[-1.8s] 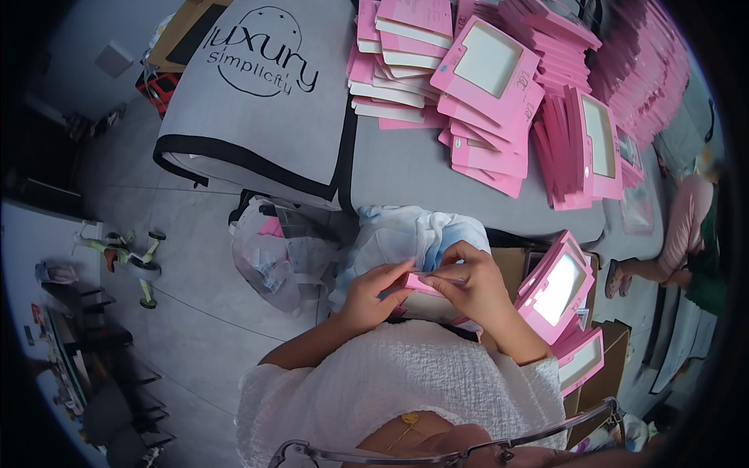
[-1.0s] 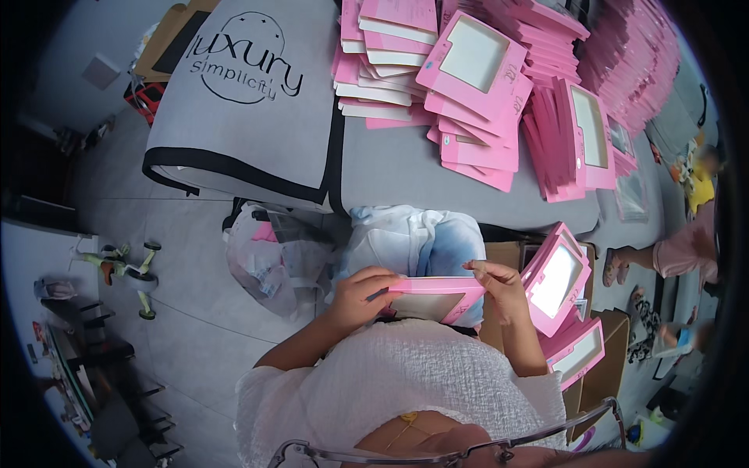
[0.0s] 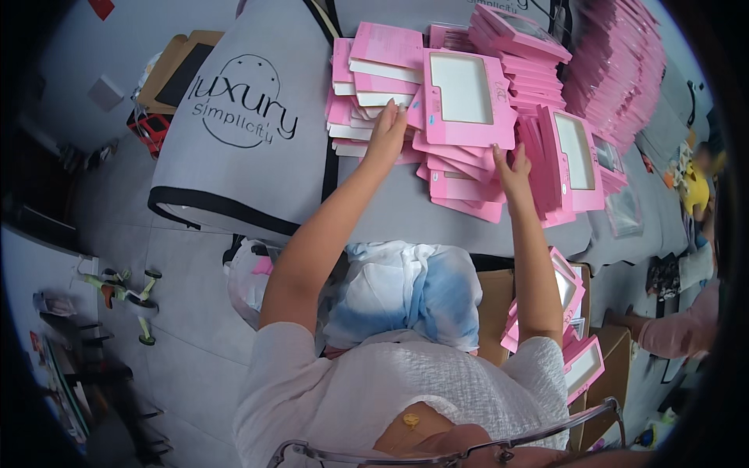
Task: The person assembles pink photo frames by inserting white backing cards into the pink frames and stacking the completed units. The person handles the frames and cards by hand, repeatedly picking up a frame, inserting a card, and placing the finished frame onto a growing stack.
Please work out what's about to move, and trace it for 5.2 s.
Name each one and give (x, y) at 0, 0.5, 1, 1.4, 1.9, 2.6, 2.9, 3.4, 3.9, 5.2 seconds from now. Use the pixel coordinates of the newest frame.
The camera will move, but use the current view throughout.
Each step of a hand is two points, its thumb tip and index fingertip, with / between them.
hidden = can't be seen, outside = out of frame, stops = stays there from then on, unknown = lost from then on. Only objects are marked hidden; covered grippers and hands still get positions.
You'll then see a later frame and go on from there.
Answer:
pink window box: (466, 97) (460, 103) (463, 145) (484, 124) (476, 118) (479, 121) (485, 108) stops
stack of pink window boxes: (463, 160) (470, 164) (476, 195) (473, 179) (470, 177) (472, 186) (476, 171) (477, 166) (480, 170) (485, 168)
left hand: (402, 107)/(397, 102) (437, 109)/(435, 118) (443, 156)/(436, 166) (419, 113)/(430, 120) (423, 135)/(425, 137) (424, 150)/(430, 157) (418, 134)/(429, 136) (439, 72)/(432, 66) (418, 90)/(415, 78) (340, 54)/(353, 66)
right hand: (495, 146)/(522, 144) (515, 145)/(507, 149) (518, 192)/(510, 185) (503, 166)/(514, 159) (506, 155)/(506, 152) (513, 157)/(506, 160) (518, 160)/(534, 155) (472, 213)/(455, 189) (454, 228)/(467, 191) (401, 49)/(405, 72)

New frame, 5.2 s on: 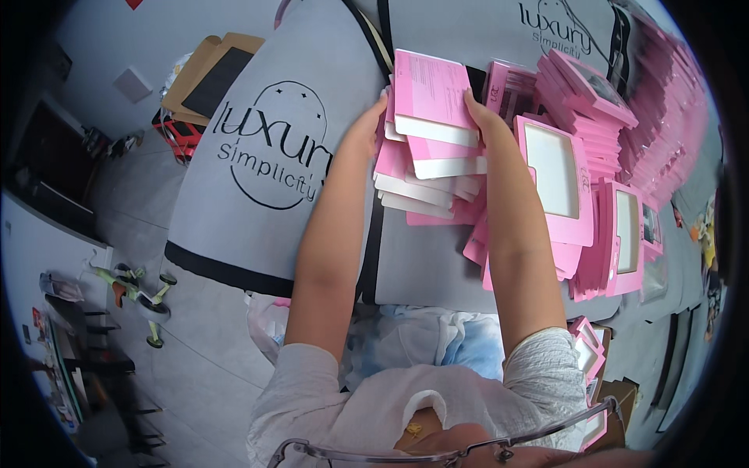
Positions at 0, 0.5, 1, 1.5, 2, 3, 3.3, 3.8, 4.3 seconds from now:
bunch of flat pink boxes: (431, 117) (417, 126) (407, 155) (406, 268) (442, 396) (409, 377) (401, 339) (403, 340) (419, 423)
left hand: (389, 89)/(399, 103) (381, 114)/(387, 126) (360, 155)/(370, 156) (348, 296)/(351, 270) (384, 398)/(402, 352) (388, 305)/(405, 273) (383, 307)/(405, 278) (360, 300)/(404, 290) (378, 313)/(420, 346)
right hand: (455, 88)/(455, 112) (437, 105)/(433, 119) (434, 138)/(430, 150) (442, 297)/(487, 223) (457, 403)/(496, 363) (411, 437)/(464, 379) (485, 348)/(513, 293) (490, 325)/(535, 268) (463, 390)/(414, 387)

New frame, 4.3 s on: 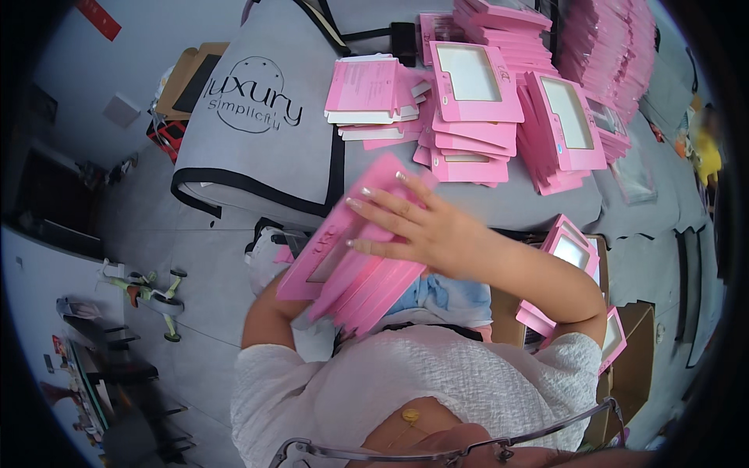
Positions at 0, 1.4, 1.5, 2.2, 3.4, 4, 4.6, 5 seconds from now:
bunch of flat pink boxes: (357, 254) (427, 254) (428, 254) (420, 229) stops
pink window box: hidden (426, 266) (427, 266) (425, 267) (423, 291) (423, 289) (423, 299) (431, 291)
left hand: (341, 210)/(381, 232) (396, 262)/(375, 233) (396, 260)/(375, 231) (390, 243)/(376, 210) (408, 274)/(410, 234) (415, 270)/(409, 229) (398, 280)/(381, 272) (405, 267)/(408, 255)
right hand: (425, 265)/(356, 233) (462, 259)/(470, 230) (462, 260)/(470, 231) (471, 234)/(477, 210) (420, 233)/(408, 206) (424, 232)/(418, 230) (465, 286)/(469, 267) (428, 268)/(423, 243)

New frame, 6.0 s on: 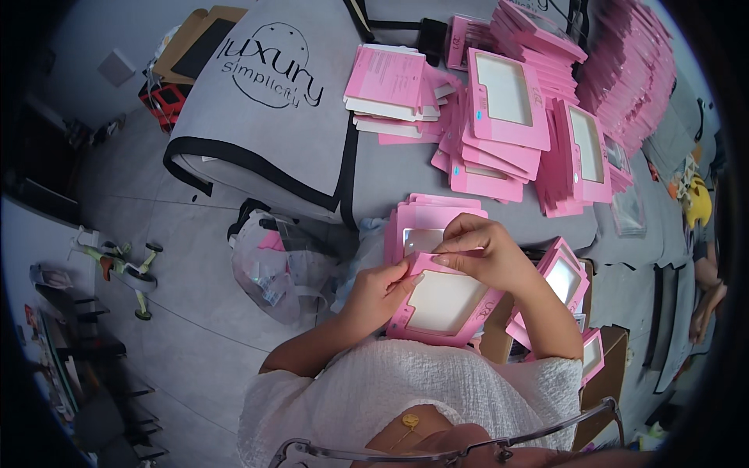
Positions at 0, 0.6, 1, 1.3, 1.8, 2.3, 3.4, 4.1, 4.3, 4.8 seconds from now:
pink window box: (445, 300) (452, 315) (452, 316) (451, 316) (468, 322) (473, 325) (569, 287) stops
pink window box: (433, 236) (433, 236) (433, 236) (433, 236) (433, 236) (433, 236) (432, 273) (438, 284) (439, 279) (435, 290)
left hand: (416, 280)/(414, 265) (429, 302)/(431, 268) (421, 297)/(422, 279) (420, 301)/(422, 285) (432, 307)/(432, 291) (440, 309)/(447, 295) (399, 264)/(391, 236) (403, 248)/(395, 217) (401, 245)/(392, 215) (404, 245)/(404, 243)
right hand: (439, 264)/(434, 252) (448, 284)/(461, 284) (481, 293)/(478, 288) (502, 287)/(499, 287) (511, 285)/(501, 290) (506, 284)/(499, 273) (476, 253)/(478, 242) (483, 257)/(495, 231) (486, 250)/(501, 222) (485, 245)/(486, 239)

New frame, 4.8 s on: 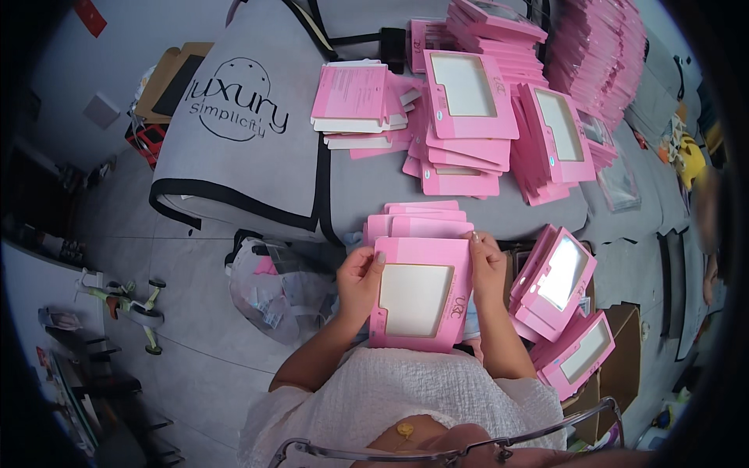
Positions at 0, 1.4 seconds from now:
pink window box: (419, 295) (418, 316)
left hand: (382, 255)/(382, 253) (408, 300)/(408, 273)
right hand: (465, 244)/(466, 239) (431, 300)/(429, 273)

